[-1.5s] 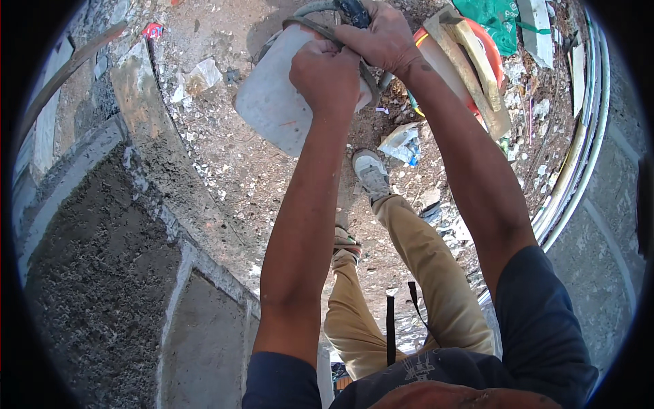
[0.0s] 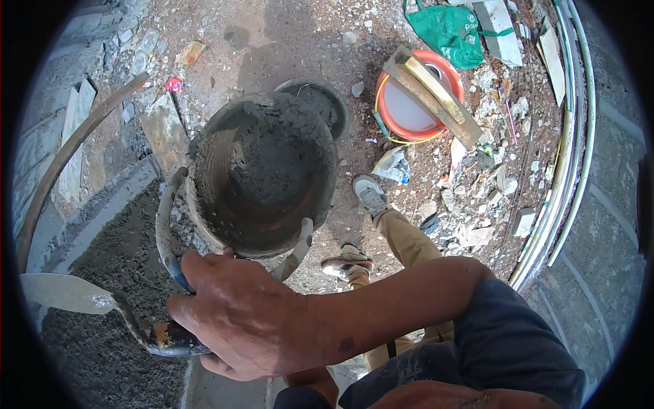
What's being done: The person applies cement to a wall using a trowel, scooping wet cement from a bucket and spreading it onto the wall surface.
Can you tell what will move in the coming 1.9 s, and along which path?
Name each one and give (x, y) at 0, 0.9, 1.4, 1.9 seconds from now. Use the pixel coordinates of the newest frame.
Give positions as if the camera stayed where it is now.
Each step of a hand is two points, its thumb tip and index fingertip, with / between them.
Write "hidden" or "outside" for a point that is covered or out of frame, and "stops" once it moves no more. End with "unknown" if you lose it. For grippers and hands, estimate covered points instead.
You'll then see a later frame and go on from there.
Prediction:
grey cement bucket with blue handle: (261, 174) (337, 40) (310, 18) (310, 18)
metal trowel with dark handle: (118, 307) (350, 41) (337, 141) (337, 141)
wooden plastering float: (432, 95) (432, 95) (418, 101) (412, 131)
left hand: (236, 217)/(238, 206) (284, 133)/(266, 127) (324, 251)/(312, 253) (382, 358)/(370, 349)
right hand: (209, 342)/(203, 313) (348, 64)/(353, 48) (396, 106)/(414, 93) (407, 118)/(411, 120)

